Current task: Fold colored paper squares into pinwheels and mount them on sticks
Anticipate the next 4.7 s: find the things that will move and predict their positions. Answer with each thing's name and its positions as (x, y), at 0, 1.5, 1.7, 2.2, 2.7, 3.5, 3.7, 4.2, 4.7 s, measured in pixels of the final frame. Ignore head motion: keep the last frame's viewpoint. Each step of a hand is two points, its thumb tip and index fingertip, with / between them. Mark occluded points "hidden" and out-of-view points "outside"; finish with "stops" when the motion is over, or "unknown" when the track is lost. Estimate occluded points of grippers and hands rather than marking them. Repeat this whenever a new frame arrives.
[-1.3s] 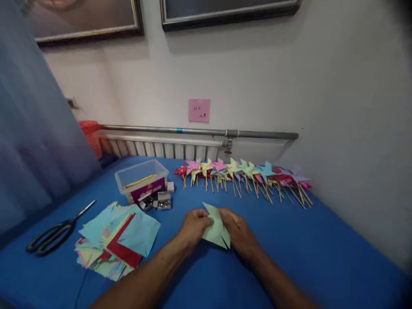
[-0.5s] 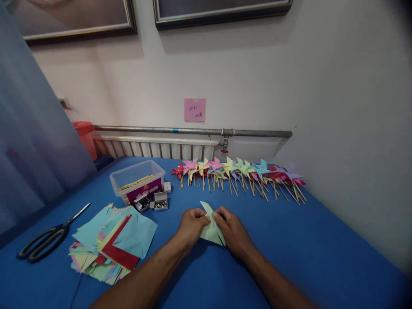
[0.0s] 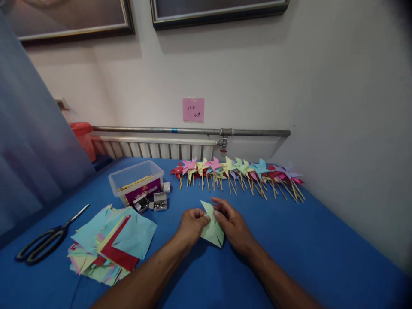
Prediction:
light green paper pinwheel: (212, 225) (212, 227) (213, 227) (213, 227) (212, 226) (204, 215) (205, 215) (207, 216) (210, 218)
left hand: (212, 217)/(206, 220) (217, 217)/(208, 221) (217, 217)/(209, 221) (217, 216)/(208, 220) (216, 217)/(207, 220) (204, 207)/(196, 211) (204, 207)/(196, 211) (208, 210)/(202, 213) (212, 212)/(205, 216)
right hand: (214, 211)/(209, 200) (215, 216)/(210, 204) (215, 217)/(210, 205) (215, 216)/(211, 209) (215, 215)/(211, 204) (219, 220)/(207, 212) (217, 221)/(205, 211) (213, 213)/(214, 220) (212, 212)/(215, 220)

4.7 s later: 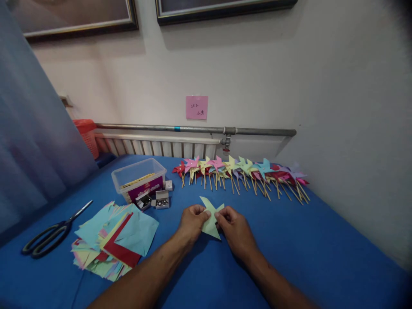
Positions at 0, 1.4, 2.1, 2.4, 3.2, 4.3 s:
light green paper pinwheel: (212, 217) (214, 221) (203, 208) (204, 208) (209, 211) (212, 214)
left hand: (214, 211)/(207, 215) (217, 218)/(210, 218) (207, 207)/(199, 210) (207, 206)/(200, 209) (211, 213)/(205, 214) (215, 215)/(209, 216)
right hand: (215, 212)/(217, 220) (214, 214)/(214, 200) (209, 220)/(207, 219) (208, 221)/(207, 219) (211, 214)/(216, 221) (212, 215)/(210, 209)

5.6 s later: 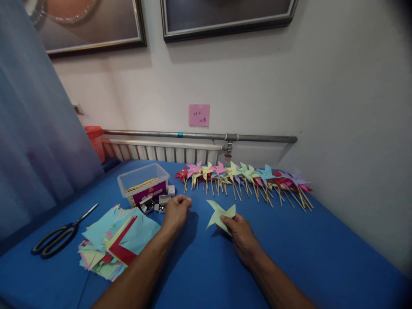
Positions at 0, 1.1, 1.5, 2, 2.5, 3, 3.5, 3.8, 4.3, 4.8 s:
left hand: (191, 198)/(191, 205) (169, 205)/(167, 207) (165, 202)/(165, 206) (165, 200)/(166, 202) (166, 199)/(165, 202) (184, 206)/(188, 205) (198, 224)/(203, 227) (192, 217)/(196, 220) (192, 224)/(198, 227) (196, 226)/(199, 227)

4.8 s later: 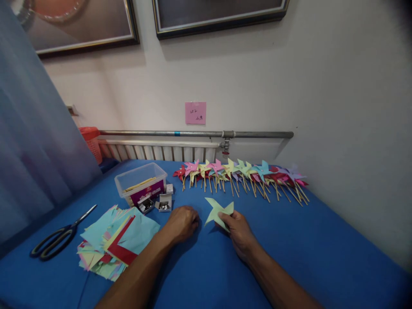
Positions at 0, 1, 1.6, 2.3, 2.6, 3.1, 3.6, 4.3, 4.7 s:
small metal thumbtack: (198, 219) (202, 211) (211, 218) stops
left hand: (194, 223)/(197, 224) (201, 212)/(202, 213) (211, 217)/(210, 219) (210, 218)/(209, 221) stops

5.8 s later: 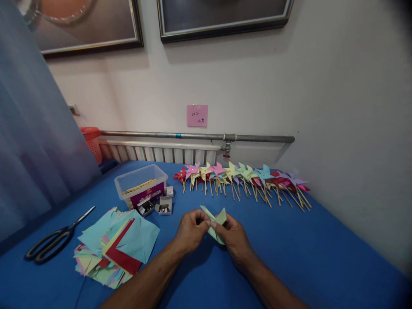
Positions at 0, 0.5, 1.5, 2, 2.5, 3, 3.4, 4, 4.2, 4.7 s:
thin wooden stick: hidden hidden hidden hidden hidden hidden hidden (147, 167) (171, 171) (202, 217)
left hand: (210, 222)/(208, 224) (211, 219)/(207, 221) (213, 221)/(206, 224) (215, 222)/(213, 224) (214, 222)/(208, 225) (202, 210)/(201, 210) (150, 179)/(150, 181) (147, 170)/(146, 173) (167, 178)/(169, 178) (200, 219)/(204, 224)

